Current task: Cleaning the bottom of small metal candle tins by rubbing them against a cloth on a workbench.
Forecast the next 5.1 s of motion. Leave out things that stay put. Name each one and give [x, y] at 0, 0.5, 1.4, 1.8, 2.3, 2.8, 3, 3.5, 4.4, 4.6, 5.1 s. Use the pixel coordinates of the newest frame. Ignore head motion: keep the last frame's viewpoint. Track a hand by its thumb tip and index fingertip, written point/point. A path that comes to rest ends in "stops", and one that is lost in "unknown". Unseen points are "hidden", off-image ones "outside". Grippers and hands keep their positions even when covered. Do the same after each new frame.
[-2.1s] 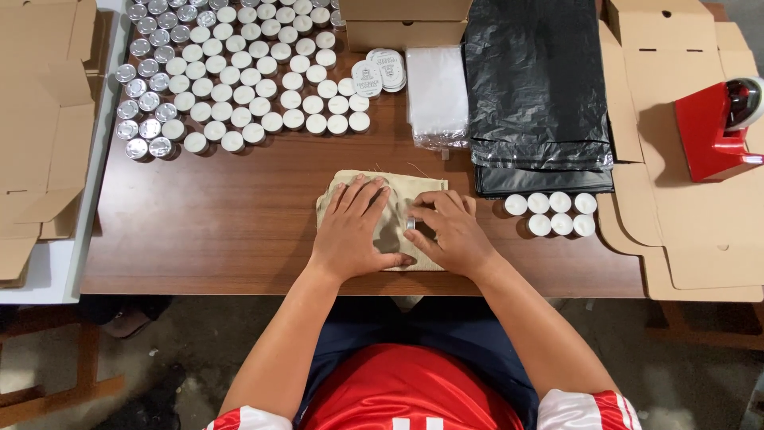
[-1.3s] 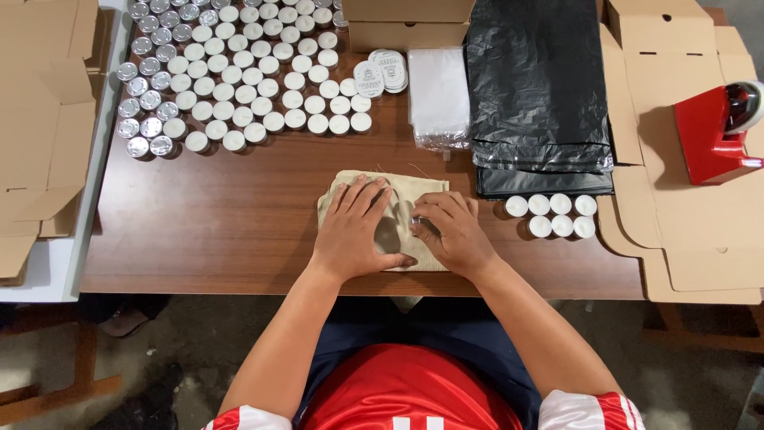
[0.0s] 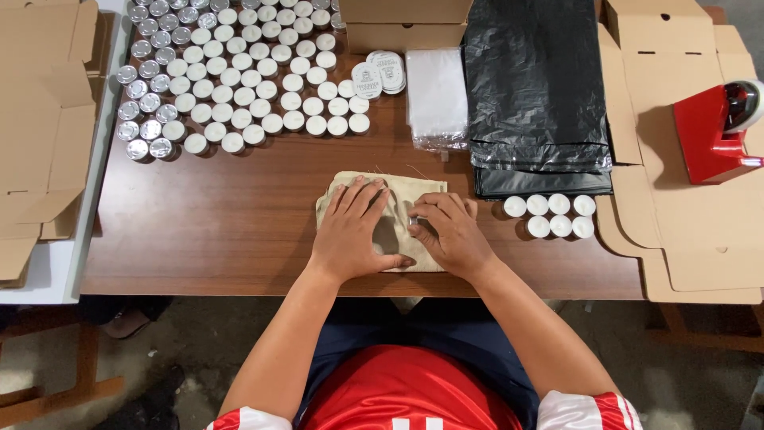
white tealight candle in metal tin: [414, 222] [412, 226] [414, 221] [410, 231] [412, 222] [428, 217] [440, 233] [418, 229] [425, 218] [412, 239] [432, 215]
right hand: [410, 227]/[410, 214] [408, 234]/[407, 213] [405, 234]/[410, 212] [403, 242]/[410, 225] [406, 237]/[410, 216] [420, 230]/[423, 200] [443, 251]/[439, 219] [411, 239]/[411, 214] [418, 224]/[419, 207] [403, 249]/[405, 232] [424, 220]/[427, 207]

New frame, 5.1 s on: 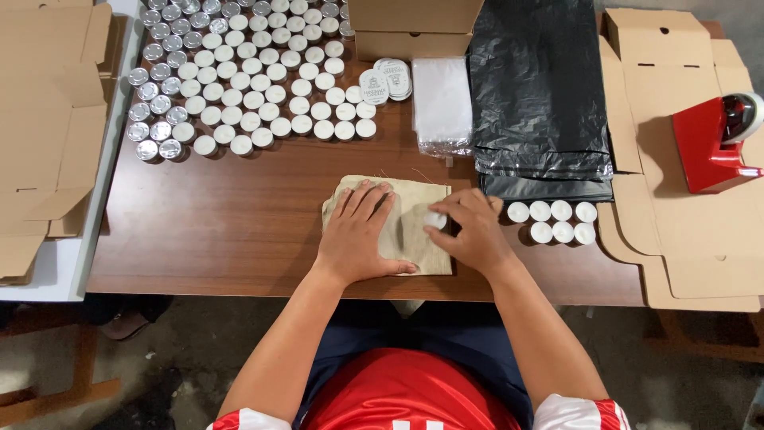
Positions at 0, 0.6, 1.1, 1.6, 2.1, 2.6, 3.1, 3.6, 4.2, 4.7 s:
white tealight candle in metal tin: [436, 220] [446, 209] [459, 227] [454, 227] [420, 224] [424, 234] [423, 240] [505, 243] [519, 231] [520, 233]
right hand: [428, 224]/[431, 211] [440, 215]/[444, 197] [470, 236]/[458, 213] [466, 235]/[454, 211] [421, 237]/[415, 211] [418, 243]/[415, 228] [416, 246]/[415, 230] [498, 248]/[506, 236] [516, 243]/[518, 240] [434, 251]/[435, 240]

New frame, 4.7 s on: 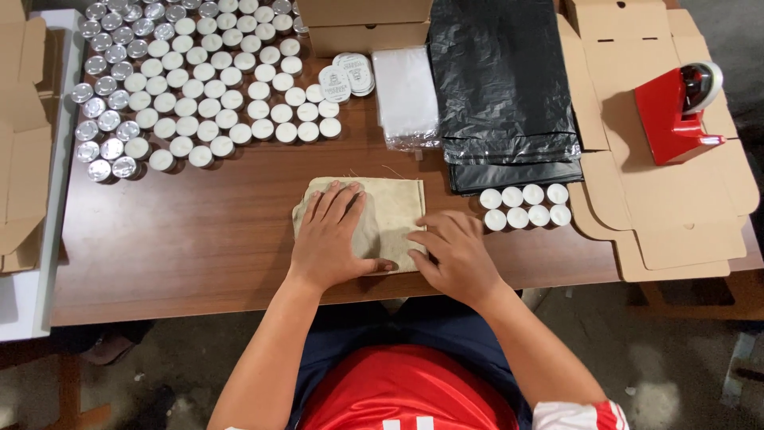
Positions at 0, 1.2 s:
white tealight candle in metal tin: [201, 155] [197, 173]
left hand: [392, 270]/[363, 197] [213, 178]/[201, 168]
right hand: [409, 248]/[409, 237] [377, 223]/[379, 223]

